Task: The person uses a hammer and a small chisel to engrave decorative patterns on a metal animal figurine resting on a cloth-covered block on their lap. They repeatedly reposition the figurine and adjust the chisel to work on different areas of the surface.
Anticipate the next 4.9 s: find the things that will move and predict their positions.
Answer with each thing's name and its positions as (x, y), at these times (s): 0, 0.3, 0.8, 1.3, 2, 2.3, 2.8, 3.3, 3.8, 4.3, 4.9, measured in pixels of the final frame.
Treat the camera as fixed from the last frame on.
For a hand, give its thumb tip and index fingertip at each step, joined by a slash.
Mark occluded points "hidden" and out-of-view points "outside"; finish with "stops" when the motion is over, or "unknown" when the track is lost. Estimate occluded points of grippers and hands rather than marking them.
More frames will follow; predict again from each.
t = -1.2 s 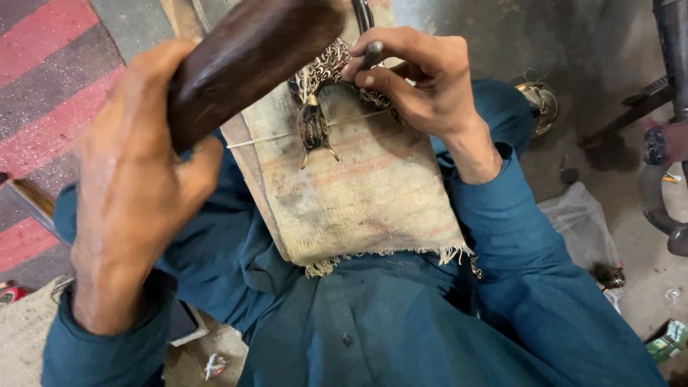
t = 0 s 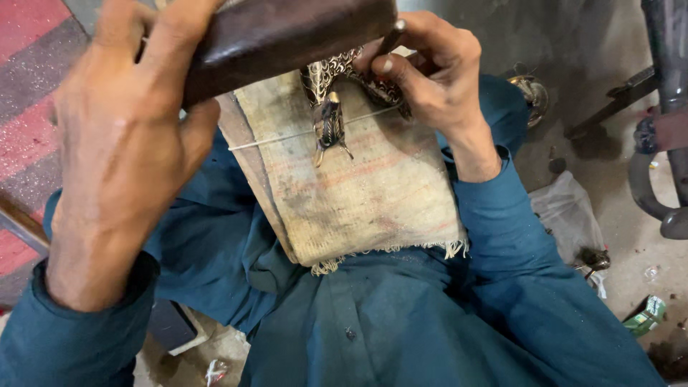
dark wooden mallet stick: (210, 59) (216, 57) (223, 27) (213, 28) (215, 7) (232, 11) (186, 13) (222, 65) (208, 60) (201, 60) (214, 78)
small metal chisel: (389, 41) (393, 39) (384, 55) hidden hidden hidden (376, 36) (374, 50) (379, 62) (385, 73) (385, 47)
left hand: (198, 97)/outside (215, 103)/outside (167, 74)/outside (168, 49)/outside (195, 18)/outside (197, 20)/outside (172, 10)/outside (222, 113)/(214, 6) (200, 72)/outside (198, 64)/outside (217, 113)/(204, 2)
right hand: (381, 54)/(375, 28) (382, 54)/(380, 28) (373, 63)/(374, 38) (373, 58)/(369, 44) (372, 55)/(366, 38) (377, 59)/(369, 39) (375, 57)/(367, 32) (372, 71)/(364, 44) (370, 76)/(365, 48) (372, 86)/(367, 65) (376, 64)/(373, 37)

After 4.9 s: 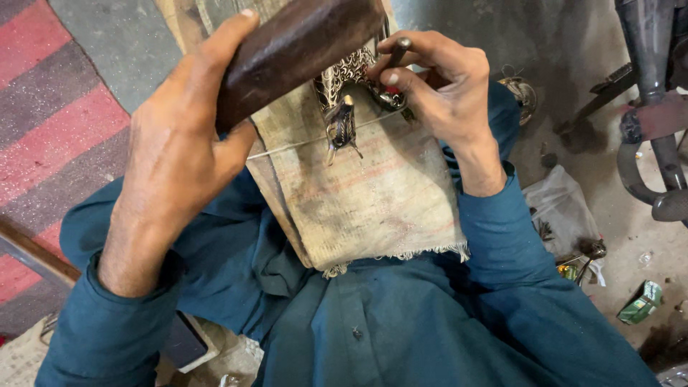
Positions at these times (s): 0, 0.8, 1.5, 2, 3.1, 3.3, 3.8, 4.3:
dark wooden mallet stick: (245, 88) (246, 57) (247, 55) (237, 32) (260, 89) (270, 91) (264, 75) hidden
small metal chisel: (396, 55) (390, 61) (392, 54) (390, 50) (399, 76) (400, 85) (402, 84) (403, 90)
engraved metal animal figurine: (350, 73) (350, 73) (350, 73) (350, 73) (353, 80) (345, 98) stops
left hand: (244, 122)/(243, 19) (223, 76)/outside (229, 56)/outside (230, 52)/outside (257, 132)/(249, 35) (251, 118)/(263, 45) (237, 105)/(240, 65) unknown
right hand: (386, 71)/(384, 46) (383, 72)/(383, 39) (387, 70)/(382, 33) (389, 64)/(384, 28) (391, 89)/(384, 66) (395, 94)/(388, 74) (396, 90)/(389, 80) (406, 88)/(392, 83)

